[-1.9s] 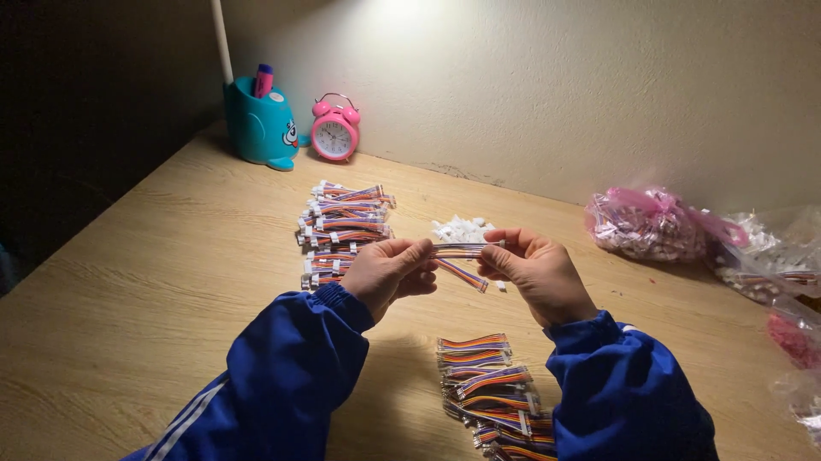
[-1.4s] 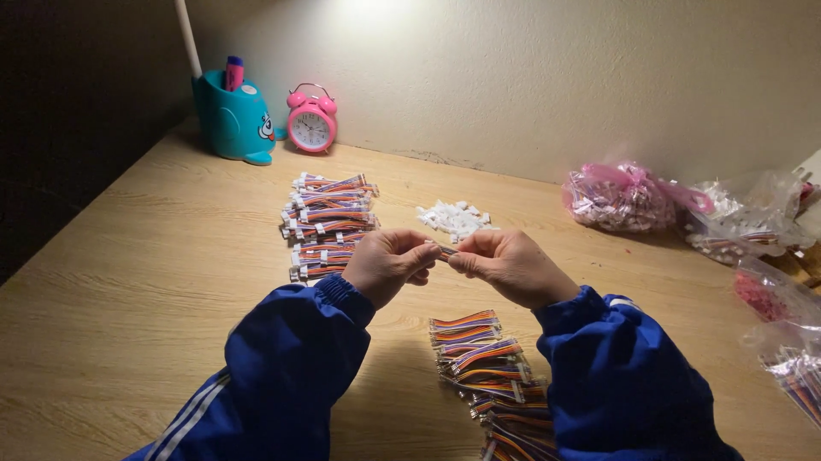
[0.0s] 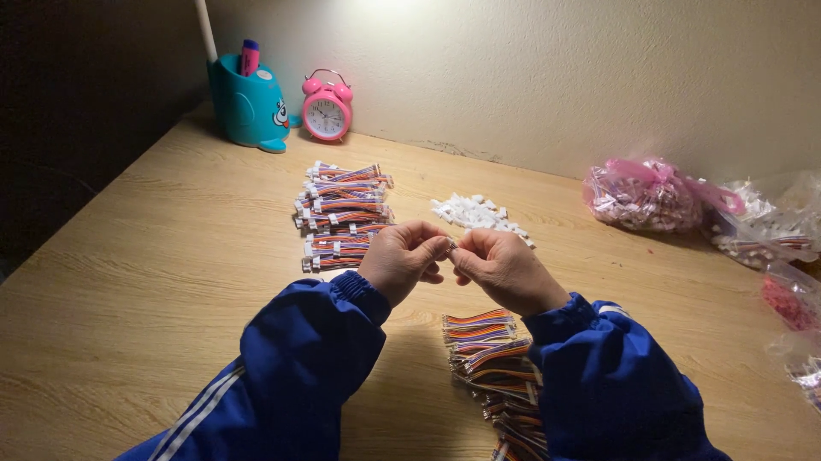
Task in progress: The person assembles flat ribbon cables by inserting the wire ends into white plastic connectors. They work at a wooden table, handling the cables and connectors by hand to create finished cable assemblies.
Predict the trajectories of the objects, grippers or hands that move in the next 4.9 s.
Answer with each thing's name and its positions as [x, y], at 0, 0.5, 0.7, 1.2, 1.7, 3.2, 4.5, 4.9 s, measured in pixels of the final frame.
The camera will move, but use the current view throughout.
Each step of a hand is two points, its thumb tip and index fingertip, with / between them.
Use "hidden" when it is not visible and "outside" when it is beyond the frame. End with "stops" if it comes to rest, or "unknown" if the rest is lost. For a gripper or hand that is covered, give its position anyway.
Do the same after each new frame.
multicolored ribbon cable: [452, 247] [440, 239] [442, 226] [444, 230] [442, 233] [412, 205] [436, 225] [438, 231]
left hand: [449, 237]/[450, 238] [433, 229]/[435, 230] [407, 210]/[411, 212] [416, 216]/[419, 224] [416, 221]/[417, 231] [375, 198]/[382, 202] [420, 209]/[409, 196] [449, 234]/[453, 230]
right hand: [447, 253]/[450, 263] [446, 247]/[451, 259] [467, 238]/[469, 251] [471, 231]/[472, 236] [473, 220]/[472, 234] [474, 222]/[469, 226] [459, 217]/[462, 218] [444, 231]/[443, 216]

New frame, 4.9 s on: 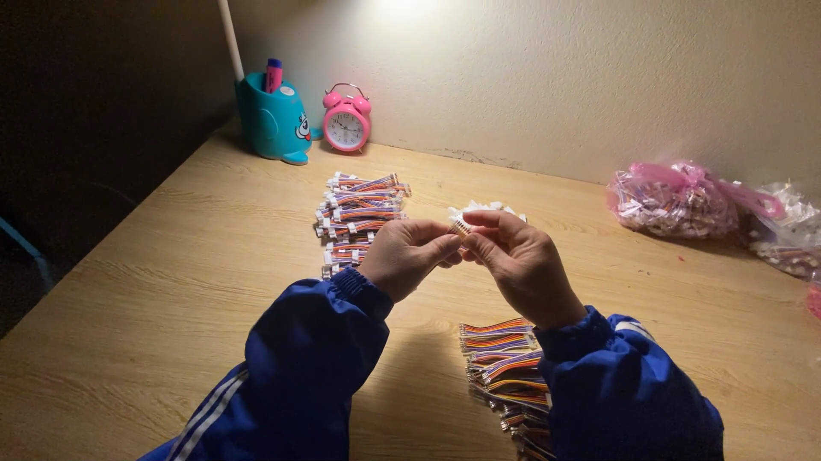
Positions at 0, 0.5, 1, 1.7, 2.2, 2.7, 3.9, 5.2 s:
multicolored ribbon cable: [454, 238] [442, 258] [448, 261] [461, 242] [461, 242] [462, 243] [446, 259] [474, 257]
left hand: [465, 242]/[469, 238] [468, 231]/[473, 234] [478, 233]/[481, 238] [475, 234]/[477, 241] [478, 237]/[479, 245] [479, 238]/[481, 248] [467, 227]/[475, 232] [478, 260]/[477, 263]
right hand: [460, 239]/[459, 223] [476, 243]/[465, 213] [479, 249]/[468, 216] [477, 253]/[467, 224] [476, 254]/[465, 228] [476, 254]/[464, 228] [477, 246]/[476, 211] [482, 243]/[480, 266]

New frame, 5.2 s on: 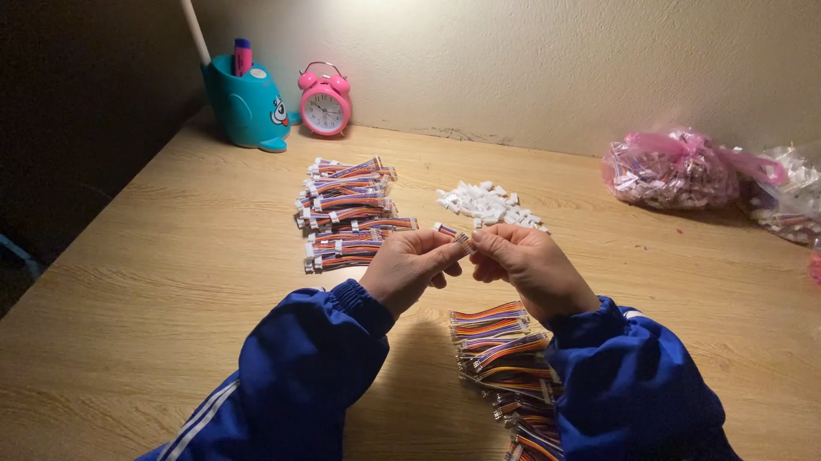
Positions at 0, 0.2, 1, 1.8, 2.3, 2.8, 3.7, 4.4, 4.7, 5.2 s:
left hand: [467, 246]/[467, 249] [467, 248]/[468, 253] [463, 251]/[464, 249] [444, 240]/[459, 238] [445, 242]/[458, 237] [459, 253]/[467, 252] [467, 251]/[473, 252] [471, 253]/[476, 254] [470, 252]/[476, 255] [458, 244]/[464, 246]
right hand: [470, 228]/[469, 252] [468, 230]/[467, 252] [474, 228]/[465, 251] [470, 241]/[461, 251] [473, 241]/[466, 247] [479, 235]/[467, 250] [473, 238]/[459, 252] [480, 245]/[474, 250] [481, 245]/[477, 251] [484, 228]/[466, 240]

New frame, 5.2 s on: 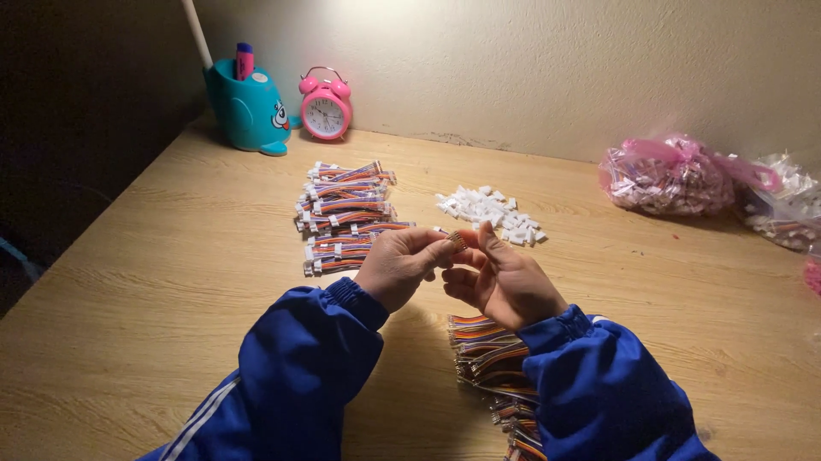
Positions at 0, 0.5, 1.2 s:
left hand: [455, 244]/[460, 246] [455, 247]/[460, 251] [449, 258]/[442, 273]
right hand: [480, 228]/[462, 241] [461, 236]/[453, 246] [485, 231]/[483, 241]

